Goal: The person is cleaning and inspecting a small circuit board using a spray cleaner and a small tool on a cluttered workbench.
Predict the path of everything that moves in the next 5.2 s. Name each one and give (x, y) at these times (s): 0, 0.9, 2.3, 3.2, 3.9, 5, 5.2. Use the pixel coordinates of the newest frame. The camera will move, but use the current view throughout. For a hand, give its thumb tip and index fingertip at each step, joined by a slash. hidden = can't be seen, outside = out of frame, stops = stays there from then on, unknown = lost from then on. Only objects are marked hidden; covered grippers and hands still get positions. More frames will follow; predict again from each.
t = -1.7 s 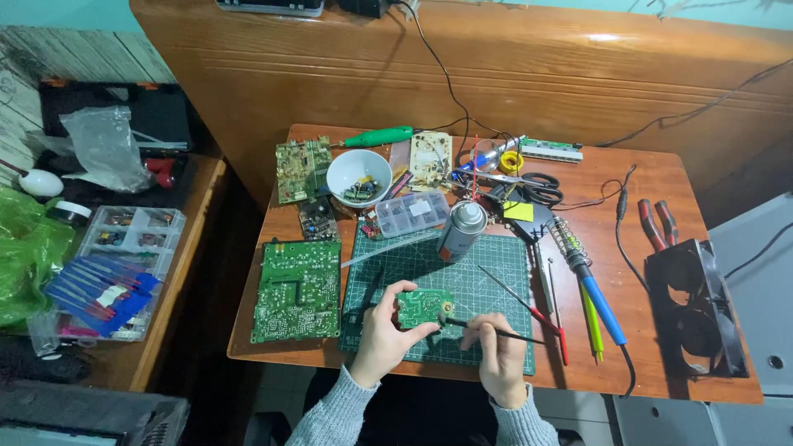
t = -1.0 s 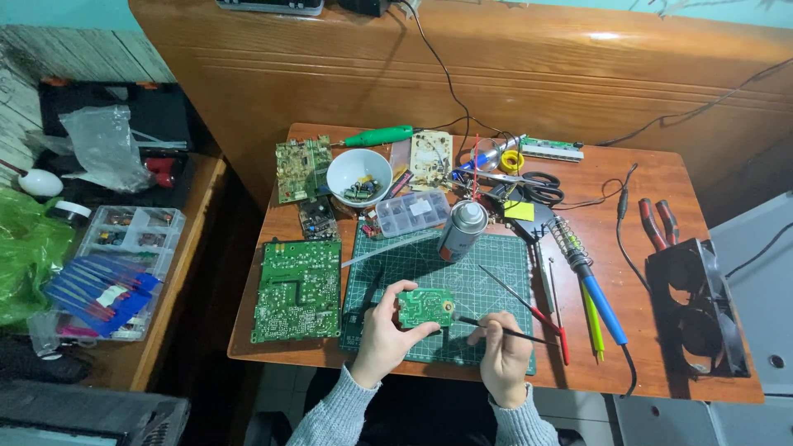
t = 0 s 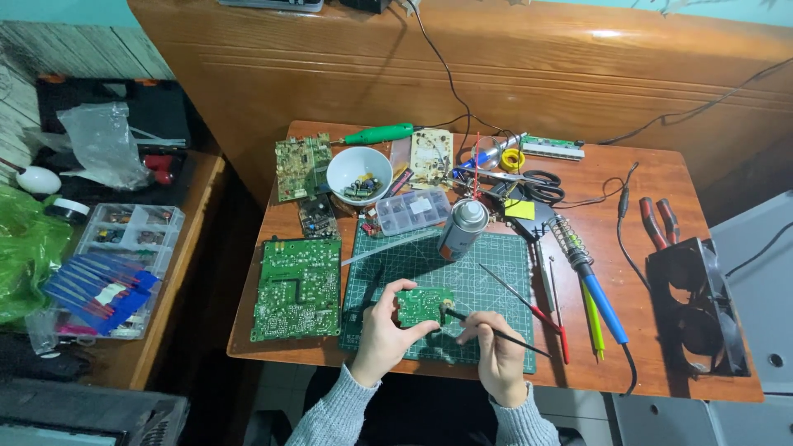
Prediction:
thin black brush: (497, 333) (502, 331) (503, 336) (501, 316) (516, 316) (493, 320) (510, 322)
right hand: (485, 328)/(466, 320) (498, 327)/(478, 325) (493, 323)/(481, 313) (484, 311)/(481, 312) (507, 307)/(499, 309) (483, 315)/(478, 319) (503, 314)/(495, 317)

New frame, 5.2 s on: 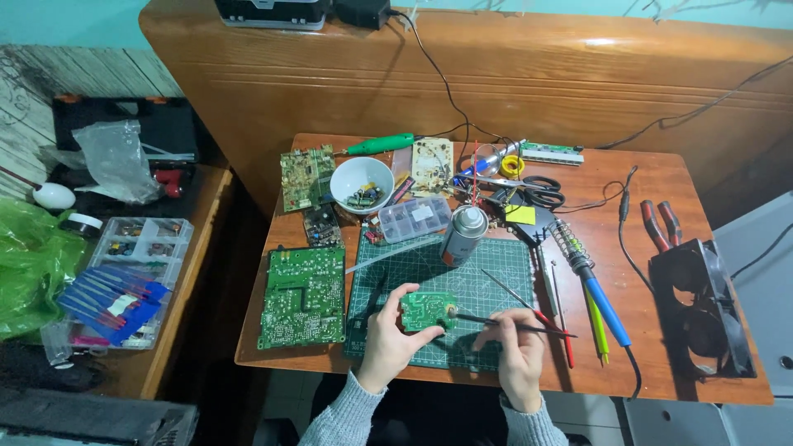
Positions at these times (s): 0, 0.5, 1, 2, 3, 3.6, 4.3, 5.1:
small green circuit board: (428, 311) (429, 310) (419, 302) (418, 299) (415, 284) stops
thin black brush: (512, 326) (523, 324) (488, 303) (459, 307) stops
spray can with red straw: (463, 237) (463, 237) (463, 237) (485, 246) (492, 353) (497, 358) (497, 355) (494, 350)
left hand: (440, 327)/(418, 288) (441, 328)/(418, 287) (432, 319)/(408, 283) (424, 311)/(398, 270) (415, 306)/(398, 277) stops
right hand: (505, 318)/(497, 321) (519, 315)/(510, 317) (494, 308)/(485, 289) (462, 256)/(481, 226) (475, 358)/(470, 308) (472, 358)/(482, 314) (470, 356)/(479, 310) (468, 353)/(479, 307)

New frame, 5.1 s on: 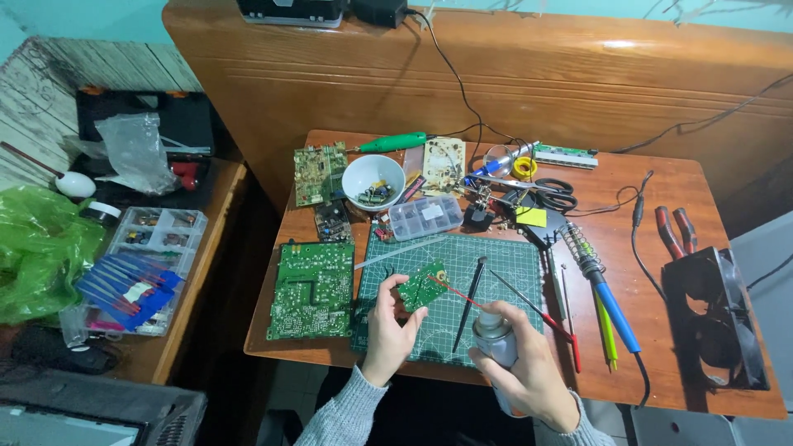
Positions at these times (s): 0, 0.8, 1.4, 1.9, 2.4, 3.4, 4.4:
thin black brush: (468, 305) (468, 305) (468, 305) (468, 305) (468, 305) (468, 305) (514, 324)
spray can with red straw: (499, 352) (496, 363) (514, 351) (483, 259) (468, 223) (472, 233) (472, 233)
left hand: (425, 309)/(408, 280) (424, 307)/(407, 279) (422, 305)/(403, 275) (418, 303)/(405, 273) (418, 302)/(406, 273) (421, 304)/(406, 273) (409, 300)/(402, 267)
right hand: (474, 353)/(486, 308) (469, 365)/(481, 320) (492, 353)/(517, 302) (473, 260)/(526, 226) (448, 223)/(489, 189) (476, 291)/(472, 280) (490, 312)/(486, 303)

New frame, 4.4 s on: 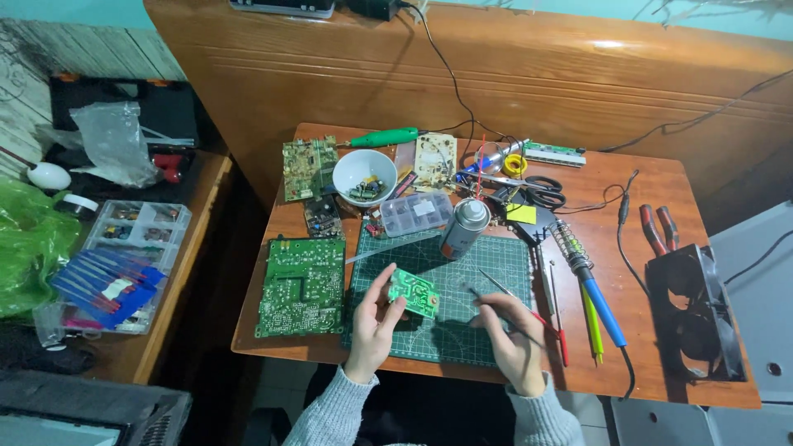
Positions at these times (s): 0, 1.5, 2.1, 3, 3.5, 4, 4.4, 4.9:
small green circuit board: (414, 294) (428, 293) stops
thin black brush: (507, 320) (478, 337) (484, 334) (491, 332) (487, 333) (483, 328) (494, 326) (492, 329)
left hand: (402, 296)/(394, 263) (418, 290)/(415, 266) (419, 295)/(413, 260) (423, 298)/(415, 263) stops
right hand: (482, 308)/(478, 299) (456, 324)/(444, 316) (465, 319)/(451, 319) (469, 319)/(452, 325) (468, 317)/(454, 311) (472, 316)/(455, 318) (480, 314)/(465, 316) (471, 313)/(462, 309)

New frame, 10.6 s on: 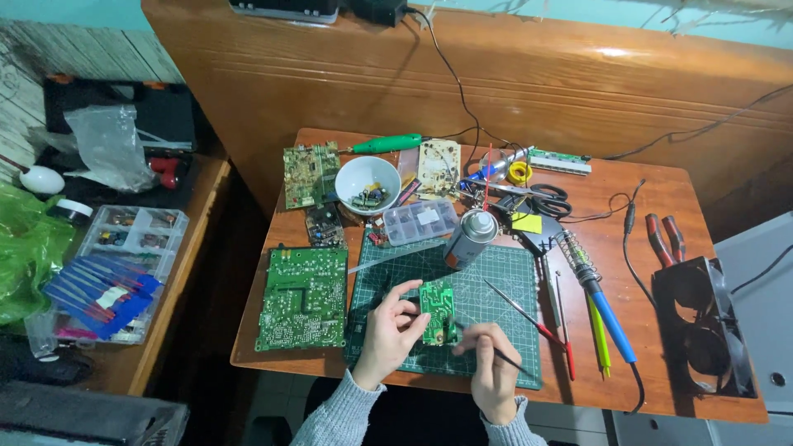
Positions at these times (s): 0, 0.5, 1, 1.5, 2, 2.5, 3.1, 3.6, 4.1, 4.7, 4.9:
right hand: (486, 334)/(462, 334) (471, 331)/(454, 332) (478, 334)/(456, 345) (467, 336)/(448, 337) (472, 337)/(452, 340) (472, 340)/(457, 335) (471, 334)/(454, 334) (463, 339)/(453, 331) (471, 341)/(455, 340) stops

